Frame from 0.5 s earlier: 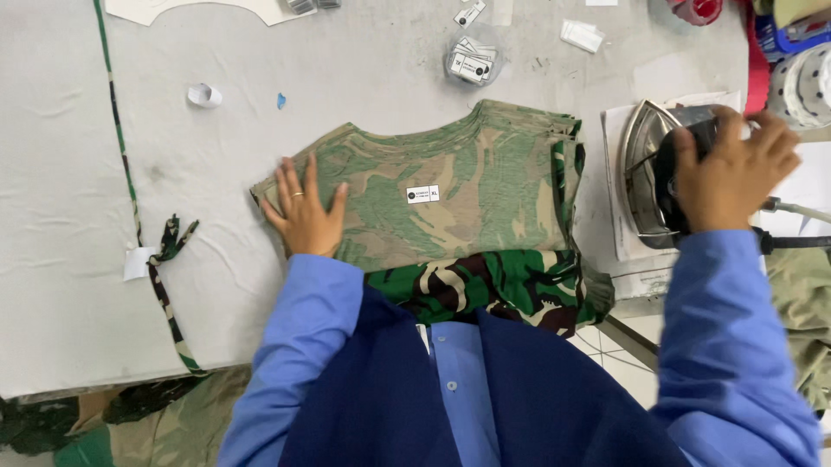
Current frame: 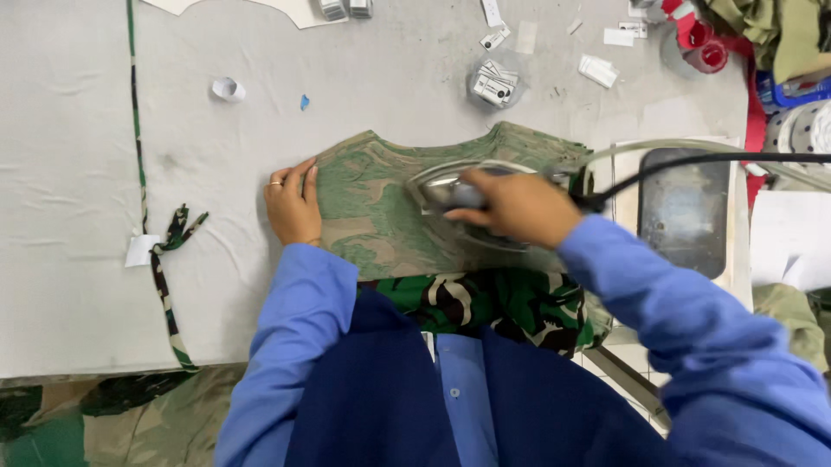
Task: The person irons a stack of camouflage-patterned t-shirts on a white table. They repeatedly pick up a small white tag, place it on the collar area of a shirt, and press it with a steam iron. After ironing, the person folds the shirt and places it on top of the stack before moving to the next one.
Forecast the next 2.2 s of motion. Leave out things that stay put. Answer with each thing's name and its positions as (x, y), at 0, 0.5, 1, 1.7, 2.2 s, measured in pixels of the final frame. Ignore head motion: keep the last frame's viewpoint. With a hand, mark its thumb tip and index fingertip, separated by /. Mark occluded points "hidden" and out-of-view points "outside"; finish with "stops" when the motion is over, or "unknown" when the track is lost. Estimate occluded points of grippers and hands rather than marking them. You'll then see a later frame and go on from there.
black and silver steam iron: (491, 205) (609, 206) (680, 235) stops
left hand: (312, 170)/(311, 160) (316, 174)/(309, 164) (384, 229)/(381, 206) (382, 342)/(384, 333) (491, 356)/(488, 331)
right hand: (459, 215)/(473, 179) (584, 175)/(612, 158) (497, 289)/(491, 266) (519, 332)/(515, 328) (503, 350)/(513, 338)

